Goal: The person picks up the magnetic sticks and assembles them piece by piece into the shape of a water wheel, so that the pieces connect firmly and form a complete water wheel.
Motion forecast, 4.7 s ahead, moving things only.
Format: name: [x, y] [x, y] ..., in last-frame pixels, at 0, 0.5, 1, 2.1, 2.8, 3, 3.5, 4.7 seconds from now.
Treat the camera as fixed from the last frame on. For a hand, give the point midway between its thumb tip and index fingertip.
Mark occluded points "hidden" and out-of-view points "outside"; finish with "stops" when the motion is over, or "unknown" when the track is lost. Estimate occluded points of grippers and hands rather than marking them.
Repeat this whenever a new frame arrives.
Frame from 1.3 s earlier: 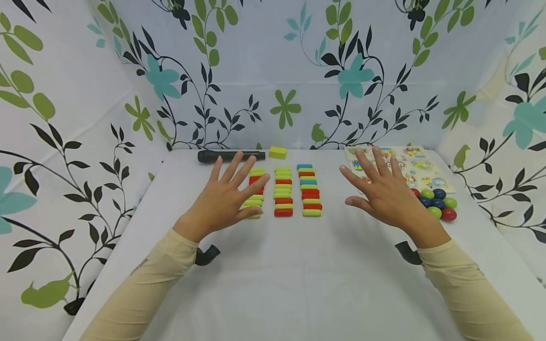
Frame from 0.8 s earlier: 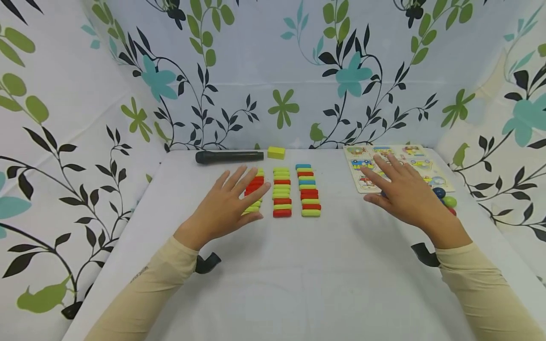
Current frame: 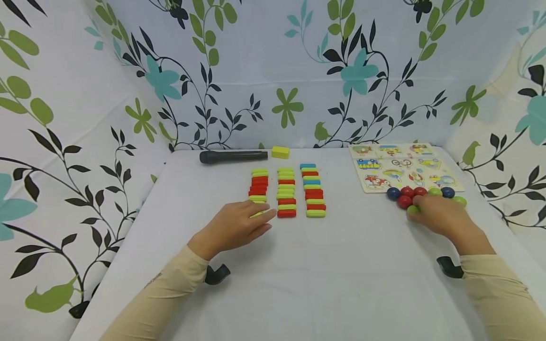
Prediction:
green magnetic ball: [413, 211] [384, 225] [356, 236] [336, 235] [324, 235] [323, 236] [319, 240] [316, 247]
lime magnetic stick: [317, 213] [317, 213] [317, 213] [308, 231] [309, 238] [309, 238] [306, 241] [303, 245]
left hand: [269, 222] [272, 219] [293, 217] [299, 231] [300, 239] [299, 238] [298, 242] [295, 246]
right hand: [406, 216] [378, 226] [351, 237] [331, 237] [319, 238] [319, 238] [315, 242] [311, 216]

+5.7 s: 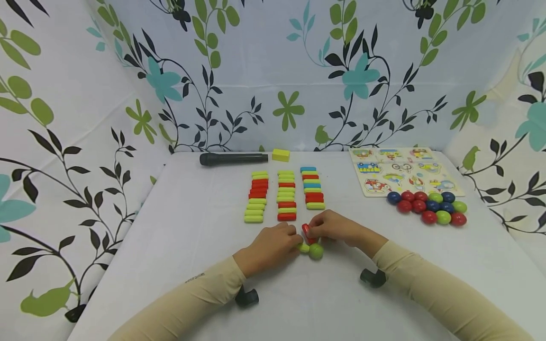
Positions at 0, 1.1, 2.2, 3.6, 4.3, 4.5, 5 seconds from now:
lime magnetic stick: [303, 248] [304, 252] [304, 253] [304, 253] [301, 258] [301, 258] [304, 263]
red magnetic stick: [308, 234] [305, 240] [305, 240] [305, 240] [306, 243] [305, 244] [304, 247]
lime magnetic stick: [316, 206] [316, 206] [315, 209] [315, 232] [315, 233] [315, 233] [310, 235]
left hand: [294, 248] [296, 254] [295, 259] [298, 257] [298, 247] [299, 242] [297, 249]
right hand: [302, 234] [374, 194] [312, 214] [310, 232] [364, 192] [364, 194] [321, 201]

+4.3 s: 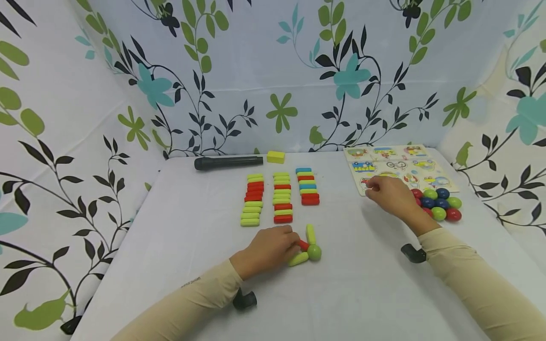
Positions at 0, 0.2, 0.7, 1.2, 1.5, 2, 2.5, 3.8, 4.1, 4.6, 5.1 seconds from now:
lime magnetic stick: [298, 260] [298, 259] [301, 265] [304, 268] [304, 268] [304, 268] [305, 267] [315, 268] stops
red magnetic stick: [302, 244] [301, 245] [301, 249] [300, 252] [300, 252] [300, 252] [300, 252] [299, 260] stops
lime magnetic stick: [311, 234] [311, 235] [306, 236] [303, 238] [302, 238] [302, 238] [300, 238] [299, 245] stops
red magnetic stick: [311, 202] [311, 202] [311, 202] [307, 202] [307, 203] [310, 208] [313, 226] [307, 232] stops
right hand: [359, 191] [359, 194] [317, 202] [306, 203] [305, 206] [308, 214] [309, 228] [308, 209] [302, 200] [302, 201] [304, 206]

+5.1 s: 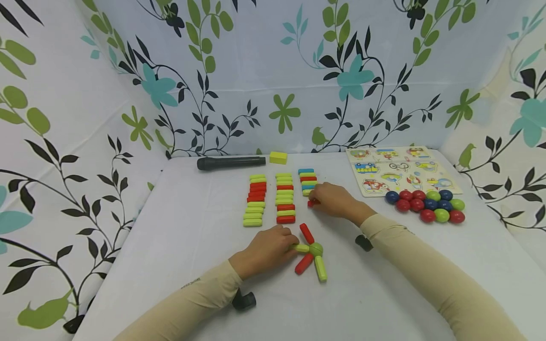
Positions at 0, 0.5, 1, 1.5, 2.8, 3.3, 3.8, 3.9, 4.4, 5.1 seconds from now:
red magnetic stick: [312, 203] [324, 231] [321, 237] [323, 232] stops
lime magnetic stick: [306, 193] [306, 193] [306, 193] [306, 193] [343, 232] [332, 246] stops
blue magnetic ball: [392, 197] [392, 197] [392, 197] [392, 197] [392, 197] [392, 197] [390, 196] [389, 195] [389, 196] [328, 211]
right hand: [307, 207] [318, 234] [315, 241] [318, 202] [341, 234] [331, 249] [369, 194] [377, 193] [382, 195] [323, 208]

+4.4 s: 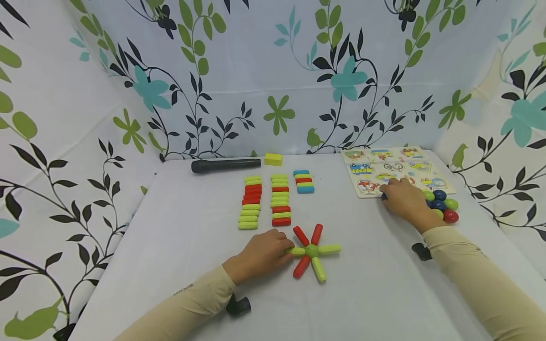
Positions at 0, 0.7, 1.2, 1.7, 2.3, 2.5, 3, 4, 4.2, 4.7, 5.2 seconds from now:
red magnetic stick: [317, 234] [317, 234] [317, 234] [317, 234] [317, 234] [317, 234] [321, 237] [323, 242] stops
lime magnetic stick: [329, 249] [329, 249] [329, 249] [329, 249] [329, 249] [329, 249] [333, 250] [335, 253] [335, 253] [334, 259] [334, 259]
blue magnetic ball: [384, 197] [323, 213] [323, 219] [329, 227] stops
red magnetic ball: [397, 206] [397, 206] [397, 206] [374, 203] [346, 200] [314, 208] [298, 219] [296, 228] stops
right hand: [377, 196] [318, 209] [317, 216] [380, 199] [340, 202] [309, 209] [292, 221] [291, 228] [293, 227] [348, 196] [376, 189]

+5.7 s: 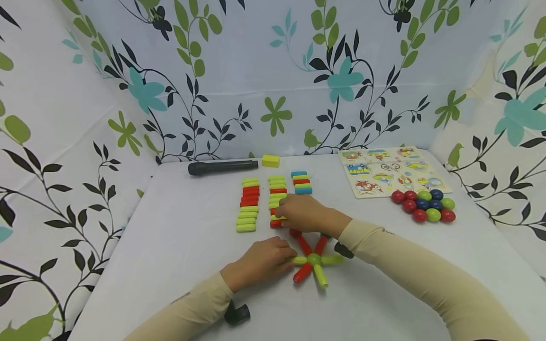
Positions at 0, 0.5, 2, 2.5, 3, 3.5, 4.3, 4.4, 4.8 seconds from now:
red magnetic stick: [277, 224] [275, 224] [311, 228] [314, 232] stops
red magnetic ball: [398, 197] [398, 197] [398, 197] [398, 197] [398, 196] [396, 197] [352, 258] stops
right hand: [277, 223] [274, 225] [307, 231] [315, 224] [389, 191] [386, 195] [343, 257] [343, 258] [336, 233]

